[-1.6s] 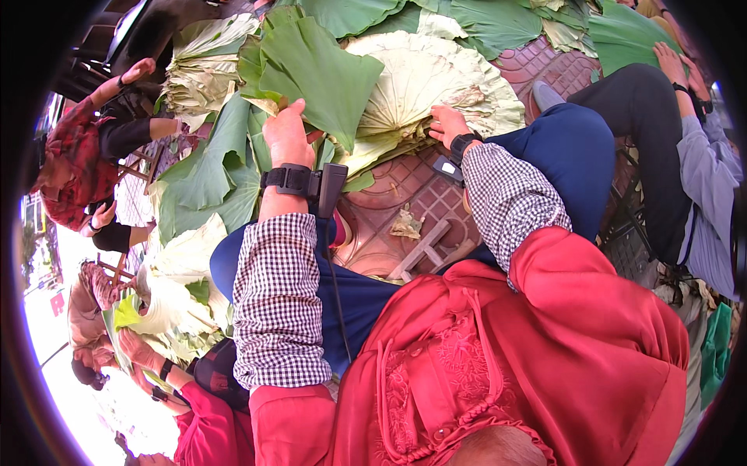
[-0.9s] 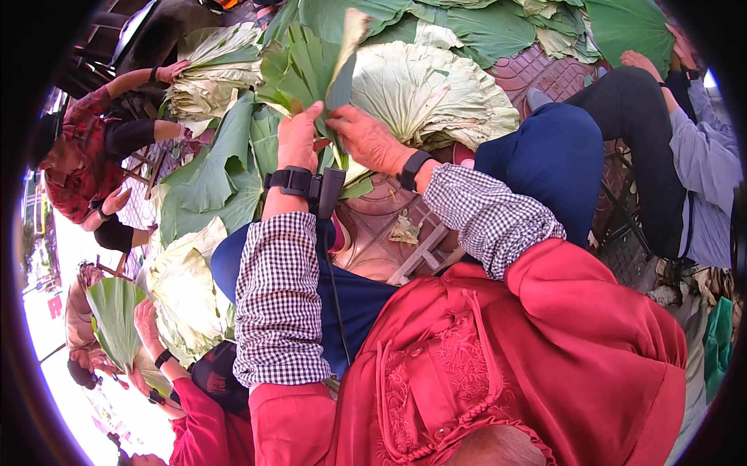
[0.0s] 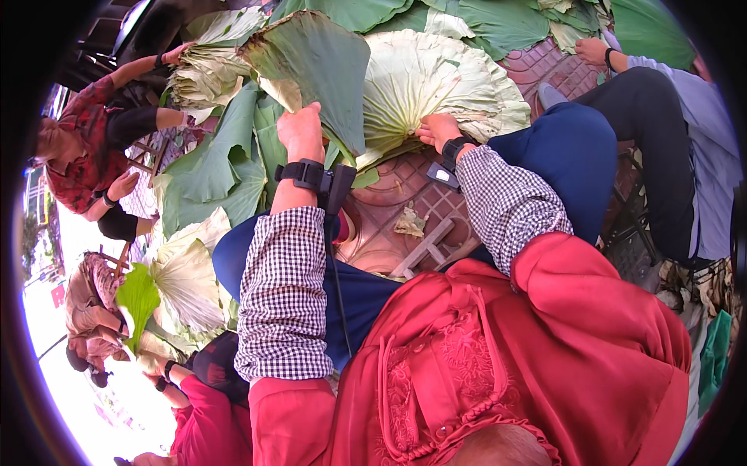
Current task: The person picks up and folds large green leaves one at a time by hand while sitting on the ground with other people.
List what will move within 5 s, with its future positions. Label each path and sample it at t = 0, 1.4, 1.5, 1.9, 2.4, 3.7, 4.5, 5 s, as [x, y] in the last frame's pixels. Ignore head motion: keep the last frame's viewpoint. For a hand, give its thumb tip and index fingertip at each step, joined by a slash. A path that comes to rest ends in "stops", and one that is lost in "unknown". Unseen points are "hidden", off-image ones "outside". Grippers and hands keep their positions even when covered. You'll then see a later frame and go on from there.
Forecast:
bunch of folded lotus leaves: [310, 76] [310, 88] [300, 91] [306, 89] [298, 93] [300, 102] [301, 93] [304, 110]
lotus leaf: [418, 82] [415, 79] [406, 77] [405, 80] [358, 60] hidden hidden hidden
lotus leaf: hidden hidden hidden hidden [429, 82] [415, 77] [317, 80] hidden
left hand: [313, 103]/[302, 107] [308, 109]/[299, 119] [308, 111]/[300, 120] [311, 112]/[301, 122] [307, 109]/[300, 116] [311, 118]/[301, 129] [329, 109]/[324, 113] [314, 122]/[306, 129]
right hand: [420, 116]/[419, 118] [396, 114]/[400, 99] [402, 119]/[408, 103] [414, 111]/[428, 102] [356, 114]/[349, 96] [456, 95]/[456, 94] [332, 131]/[322, 123] [434, 105]/[432, 106]

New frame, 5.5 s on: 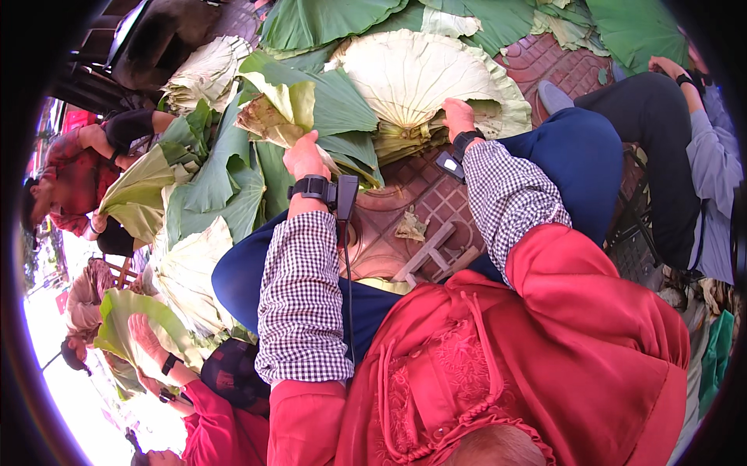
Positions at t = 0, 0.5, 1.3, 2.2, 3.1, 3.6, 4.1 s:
bunch of folded lotus leaves: [306, 114] [284, 110] [304, 121] [298, 113] [305, 126] [310, 122] [304, 110]
lotus leaf: [413, 77] [302, 71] hidden hidden hidden hidden hidden
lotus leaf: hidden [407, 85] [403, 83] [327, 103] hidden hidden hidden
lotus leaf: hidden hidden hidden [410, 86] [400, 88] [399, 81] [326, 98]
left hand: [306, 136]/[299, 142] [309, 125]/[307, 127] [309, 137]/[304, 143] [314, 128]/[307, 136] [306, 136]/[302, 142] [311, 133]/[305, 139] [333, 125]/[325, 127]
right hand: [430, 105]/[432, 101] [331, 136]/[320, 128] [401, 116]/[410, 115] [334, 155]/[328, 150] [434, 121]/[434, 122] [424, 103]/[427, 107] [351, 151]/[348, 146]

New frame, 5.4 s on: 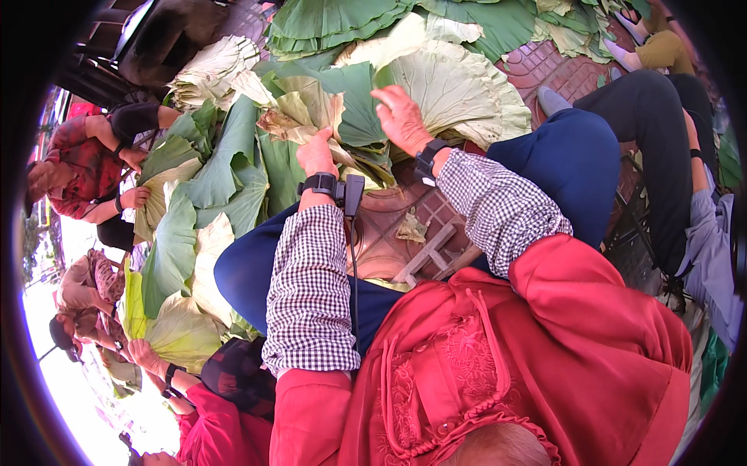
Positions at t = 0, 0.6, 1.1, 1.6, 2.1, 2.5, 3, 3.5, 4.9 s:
bunch of folded lotus leaves: [320, 112] [317, 114] [326, 113] [322, 109] [325, 105] [328, 110] [326, 107] [324, 93] [207, 225]
lotus leaf: [379, 64] [339, 97] [347, 96] hidden hidden hidden hidden hidden hidden
lotus leaf: hidden [428, 85] [423, 86] [399, 63] [345, 90] [353, 97] [349, 95] hidden hidden
lotus leaf: hidden hidden hidden hidden [428, 83] [429, 85] [412, 73] [343, 90] hidden
left hand: [327, 126]/[322, 131] [329, 135]/[319, 143] [333, 130]/[323, 137] [336, 125]/[324, 132] [339, 125]/[327, 134] [337, 129]/[325, 137] [340, 124]/[329, 130] [351, 128]/[331, 135] [193, 280]/[205, 272]
right hand: [386, 106]/[380, 95] [382, 120]/[377, 119] [446, 115]/[445, 112] [387, 102]/[381, 94] [355, 141]/[348, 135] [446, 121]/[445, 123] [408, 110]/[406, 103] [367, 154]/[359, 149] [441, 68]/[433, 64]

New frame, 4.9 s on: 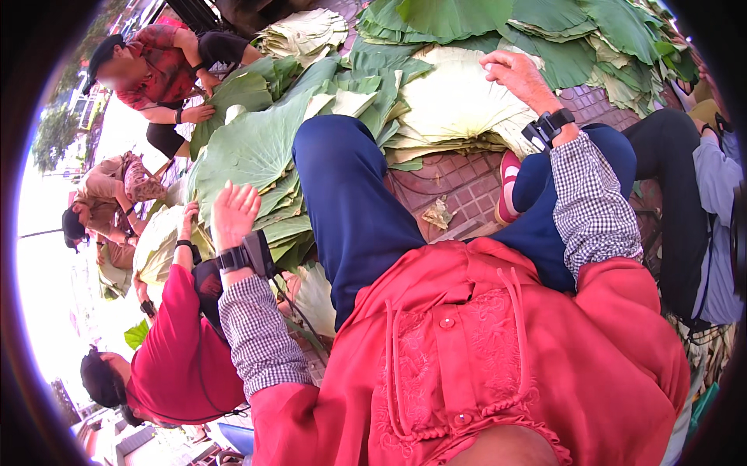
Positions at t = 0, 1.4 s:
left hand: [226, 181]/[237, 185] [392, 47]/[397, 53]
right hand: [488, 66]/[483, 63] [488, 116]/[491, 116]

